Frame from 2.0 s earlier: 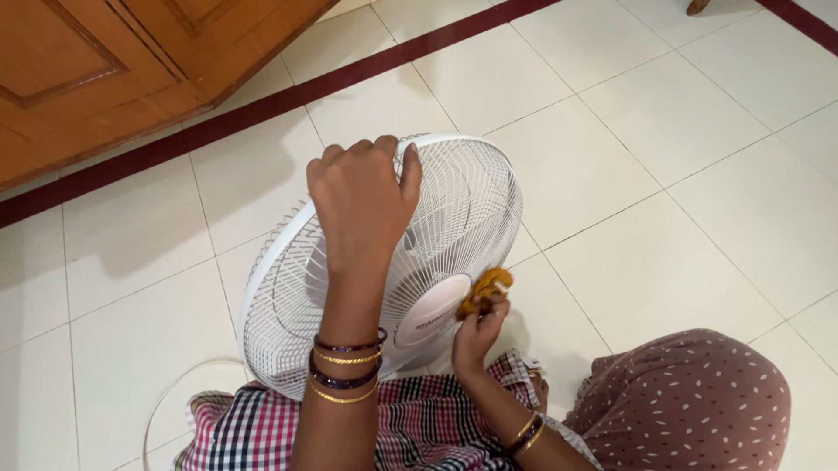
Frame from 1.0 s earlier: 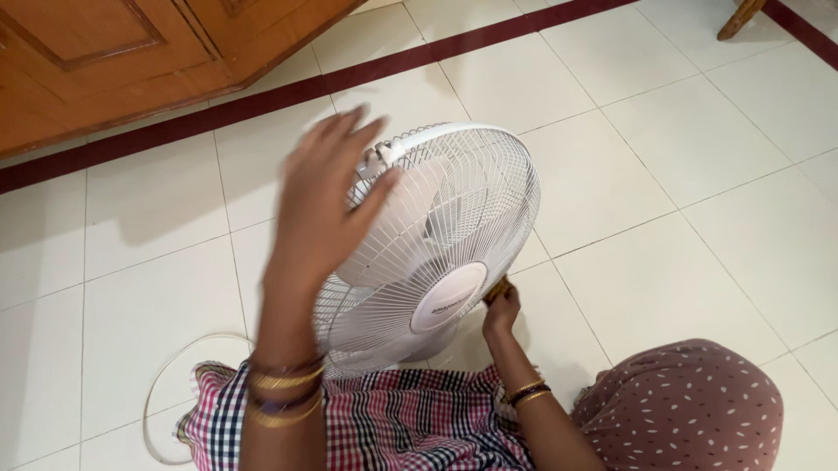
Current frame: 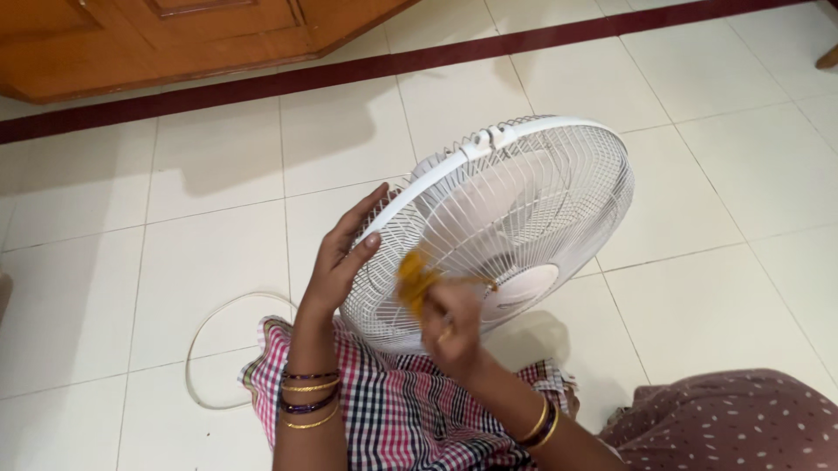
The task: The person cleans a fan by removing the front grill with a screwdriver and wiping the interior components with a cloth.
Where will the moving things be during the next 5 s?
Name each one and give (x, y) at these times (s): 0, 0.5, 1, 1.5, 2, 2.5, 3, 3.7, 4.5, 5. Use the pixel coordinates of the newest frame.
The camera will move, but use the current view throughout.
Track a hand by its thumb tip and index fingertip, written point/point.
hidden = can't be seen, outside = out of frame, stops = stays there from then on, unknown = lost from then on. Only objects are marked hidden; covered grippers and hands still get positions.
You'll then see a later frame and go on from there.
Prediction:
yellow cloth: (415, 279) (554, 255) (574, 267) (508, 307) (369, 238) (524, 318) (363, 284) (346, 303) (347, 323) (515, 318)
left hand: (382, 235)/(383, 188) (384, 234)/(384, 190) (385, 233)/(384, 190) (383, 230)/(381, 188) (333, 215)/(390, 190) (352, 240)/(399, 197) (293, 238)/(393, 199) (285, 232)/(400, 203) (393, 255)/(396, 198) (394, 252)/(394, 196)
right hand: (430, 306)/(431, 295) (538, 283)/(546, 275) (567, 285)/(574, 276) (507, 323)/(510, 320) (373, 285)/(364, 274) (509, 316)/(510, 316) (383, 321)/(370, 303) (360, 330)/(353, 316) (358, 347)/(351, 337) (503, 331)/(505, 317)

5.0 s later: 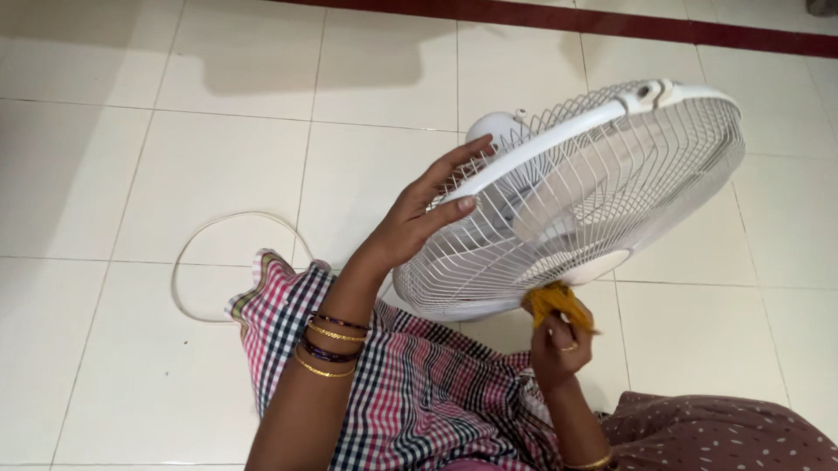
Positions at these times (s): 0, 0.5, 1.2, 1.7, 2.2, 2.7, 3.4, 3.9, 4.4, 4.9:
white table fan: (571, 199) (577, 189) (583, 195) (588, 193) (593, 193) (592, 196) (592, 193) (592, 192) (587, 188) (593, 193)
yellow cloth: (557, 305) (405, 303) (488, 295) (474, 272) (516, 297) (422, 311) (513, 299) (391, 296) (531, 302) (404, 316)
left hand: (475, 203)/(483, 144) (486, 200)/(492, 141) (482, 189)/(487, 139) (485, 188)/(487, 137) (480, 187)/(484, 135) (475, 181)/(482, 129) (479, 184)/(482, 136) stops
right hand: (540, 315)/(544, 302) (419, 323)/(420, 319) (480, 305)/(477, 296) (474, 289)/(476, 290) (501, 303)/(505, 285) (397, 319)/(414, 298) (446, 324)/(487, 295) (381, 327)/(388, 307) (458, 316)/(486, 296) (402, 322)/(400, 309)

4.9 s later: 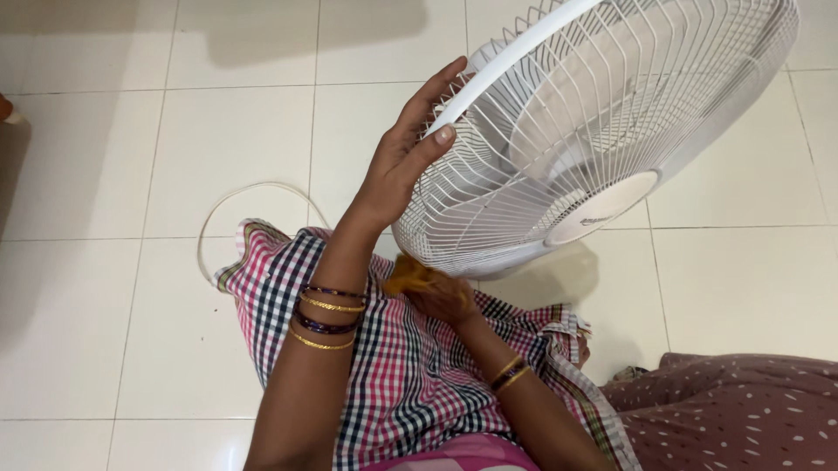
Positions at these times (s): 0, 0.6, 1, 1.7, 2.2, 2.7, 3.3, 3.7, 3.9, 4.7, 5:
yellow cloth: (410, 276) (470, 283) (404, 279) (543, 264) (471, 281) (440, 278) (526, 265) (470, 272) (469, 278) (516, 267) (470, 276)
left hand: (452, 130)/(455, 66) (449, 133)/(455, 68) (446, 134)/(452, 70) (448, 134)/(452, 65) (443, 135)/(446, 70) (439, 137)/(443, 70) (448, 138)/(450, 68) (443, 141)/(450, 73) (439, 141)/(445, 74) (437, 142)/(442, 73) (433, 146)/(439, 77)
right hand: (408, 283)/(406, 269) (435, 290)/(461, 265) (416, 282)/(403, 265) (464, 284)/(513, 264) (531, 277)/(484, 260) (492, 269)/(451, 249) (610, 255)/(537, 249) (529, 260)/(480, 244) (498, 261)/(461, 239) (595, 253)/(531, 241) (510, 258)/(468, 238)

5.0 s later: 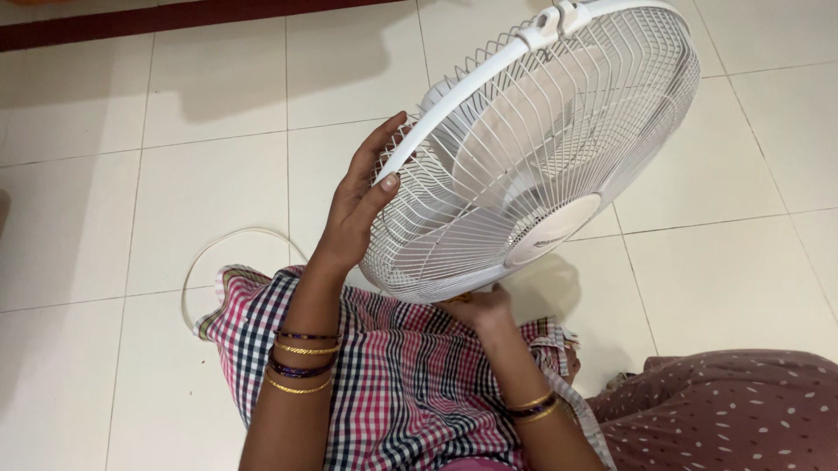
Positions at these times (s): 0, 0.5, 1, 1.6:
yellow cloth: (458, 300) (506, 284) (515, 276) (526, 266)
right hand: (494, 278)/(453, 262) (585, 265)/(518, 264) (506, 270)/(460, 262) (601, 259)/(535, 254)

